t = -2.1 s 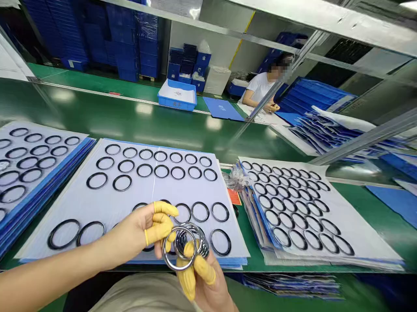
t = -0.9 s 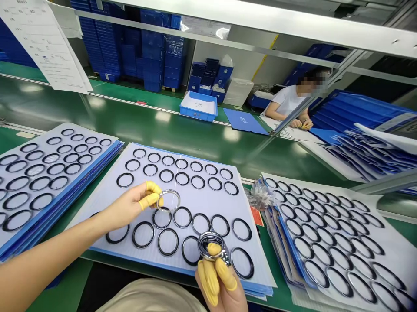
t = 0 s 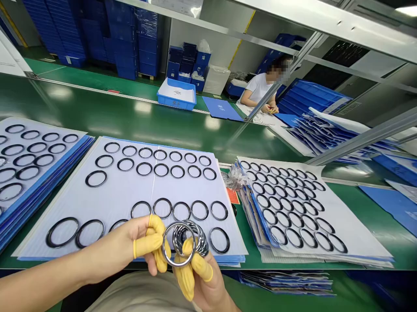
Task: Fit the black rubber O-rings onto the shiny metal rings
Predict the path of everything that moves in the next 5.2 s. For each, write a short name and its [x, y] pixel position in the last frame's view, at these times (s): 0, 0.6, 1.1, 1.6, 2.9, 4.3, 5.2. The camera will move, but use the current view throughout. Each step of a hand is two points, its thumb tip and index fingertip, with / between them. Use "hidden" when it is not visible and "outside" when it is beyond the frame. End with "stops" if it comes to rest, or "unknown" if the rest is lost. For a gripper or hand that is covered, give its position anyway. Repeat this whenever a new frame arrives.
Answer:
stack of shiny metal rings: [194, 240] [193, 243] [185, 241] [178, 239] [169, 262] [179, 260] [179, 267]
shiny dark metal ring: [96, 179] [96, 179] [94, 180] [125, 205] hidden hidden hidden
left hand: [171, 234]/[161, 247] [170, 232]/[163, 247] [109, 186]/[110, 184] [113, 196]/[113, 206] [163, 260]/[174, 234] [144, 239]/[154, 222] [160, 275]/[168, 310]

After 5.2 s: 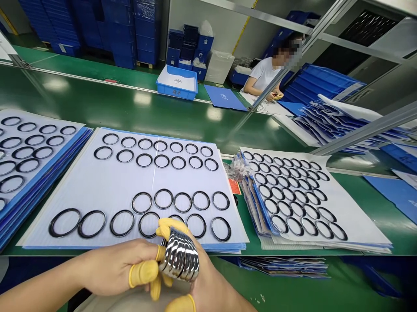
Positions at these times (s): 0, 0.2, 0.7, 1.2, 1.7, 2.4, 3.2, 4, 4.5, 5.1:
stack of shiny metal rings: [180, 256] [180, 256] [178, 256] [178, 256] [171, 254] [179, 258] [179, 256] [172, 254] [170, 255] [163, 263]
left hand: [161, 265]/[171, 296] [169, 244]/[179, 286] [177, 266]/[176, 278] [180, 267]/[181, 277] [164, 243]/[173, 262] [165, 248]/[171, 267] [157, 299]/[164, 301] [173, 245]/[170, 267] [167, 244]/[166, 262] [143, 294]/[132, 286]
right hand: outside/[163, 230] outside/[166, 229] outside/[168, 220] outside/[166, 223] [167, 302]/[150, 270] outside/[149, 283] outside/[144, 258] [155, 305]/[179, 213] outside/[144, 279] outside/[137, 267]

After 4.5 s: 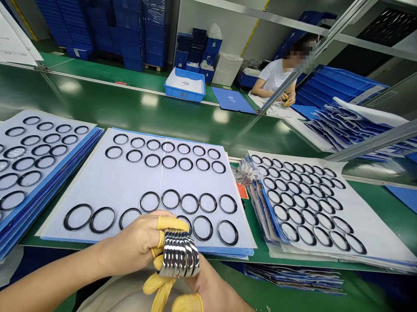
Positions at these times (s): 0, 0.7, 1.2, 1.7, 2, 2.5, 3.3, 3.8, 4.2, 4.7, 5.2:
stack of shiny metal rings: [179, 254] [172, 261] [185, 256] [181, 255] [178, 252] [178, 255] [183, 258] [178, 254] [175, 247] [176, 245] [176, 239]
left hand: [176, 243]/[175, 261] [153, 289]/[142, 281] [176, 239]/[176, 273] [184, 247]/[176, 262] [169, 235]/[173, 254] unknown
right hand: outside/[154, 275] outside/[146, 263] outside/[176, 221] outside/[184, 215] outside/[149, 273] outside/[150, 276] outside/[173, 237] [162, 304]/[186, 219] [170, 285]/[160, 236] [173, 281]/[159, 242] [176, 273]/[161, 266]

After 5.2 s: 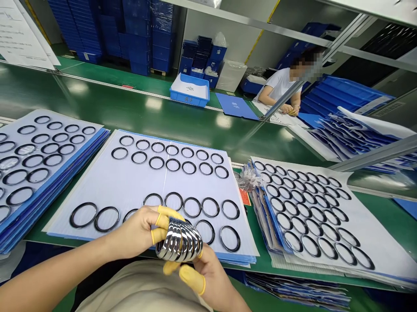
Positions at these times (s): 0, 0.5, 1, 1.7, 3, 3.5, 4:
stack of shiny metal rings: [180, 241] [176, 256] [191, 261] [181, 256] [132, 179] [133, 189] [148, 176]
left hand: [177, 234]/[185, 243] [157, 249]/[157, 260] [177, 247]/[187, 281] [174, 245]/[175, 261] [82, 194]/[96, 196] [93, 188]/[101, 190] [95, 179]/[111, 174]
right hand: [180, 274]/[165, 267] [162, 298]/[156, 275] outside/[177, 232] [177, 295]/[175, 225] [127, 188]/[132, 190] [138, 196]/[140, 199] [143, 178]/[146, 186]

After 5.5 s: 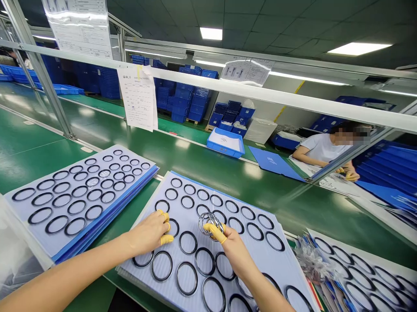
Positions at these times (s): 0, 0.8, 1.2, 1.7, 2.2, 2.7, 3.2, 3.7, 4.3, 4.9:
stack of shiny metal rings: [210, 225] [181, 215] [200, 228] hidden hidden hidden hidden hidden hidden hidden
shiny dark metal ring: [171, 194] [171, 194] [171, 194] [171, 194] [171, 194] [171, 194] [175, 191] [249, 311] outside outside
shiny dark metal ring: [275, 241] [275, 241] [275, 241] [275, 241] [275, 241] [274, 241] [286, 240] outside outside outside
left hand: [171, 239]/[166, 237] [170, 247]/[172, 242] [172, 237]/[176, 234] [192, 234]/[193, 233] [196, 230]/[190, 229] [176, 196]/[174, 191] [181, 193]/[179, 190] [255, 305]/outside outside [258, 301]/outside
right hand: [207, 226]/[206, 234] [180, 223]/[182, 225] [200, 236]/[200, 234] [212, 235]/[209, 236] [222, 245]/[220, 243] [285, 251]/[279, 244] [298, 253]/[289, 251] outside outside outside

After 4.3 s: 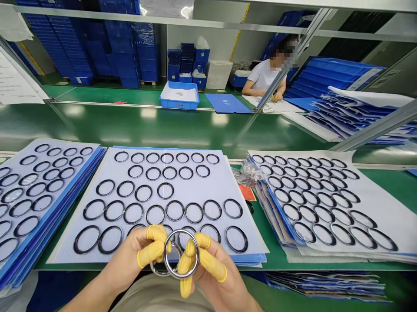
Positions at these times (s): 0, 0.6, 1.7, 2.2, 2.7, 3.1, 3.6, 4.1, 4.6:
shiny dark metal ring: [163, 262] [170, 248] [176, 249] [190, 247] hidden hidden hidden hidden hidden
shiny dark metal ring: [181, 254] [191, 246] [191, 237] hidden hidden hidden hidden hidden hidden
shiny dark metal ring: [136, 172] [136, 172] [136, 172] [136, 172] [161, 185] [187, 236] [189, 239] [196, 231] hidden
small bunch of shiny metal rings: hidden hidden hidden [193, 246] [196, 232] [207, 230] [207, 232] [201, 232] [205, 232]
left hand: [166, 244]/[163, 260] [166, 234]/[171, 241] [159, 247]/[161, 229] [143, 185]/[146, 182] [147, 181]/[149, 187] [178, 224]/[174, 233] [182, 231]/[177, 237] [162, 190]/[164, 190] [154, 176]/[156, 177]
right hand: [202, 249]/[190, 257] [214, 239]/[200, 256] [196, 247]/[190, 248] [202, 260]/[188, 257] [198, 242]/[187, 239] [205, 243]/[192, 245] [208, 250]/[196, 254] [209, 243]/[197, 250] [212, 241]/[201, 239]

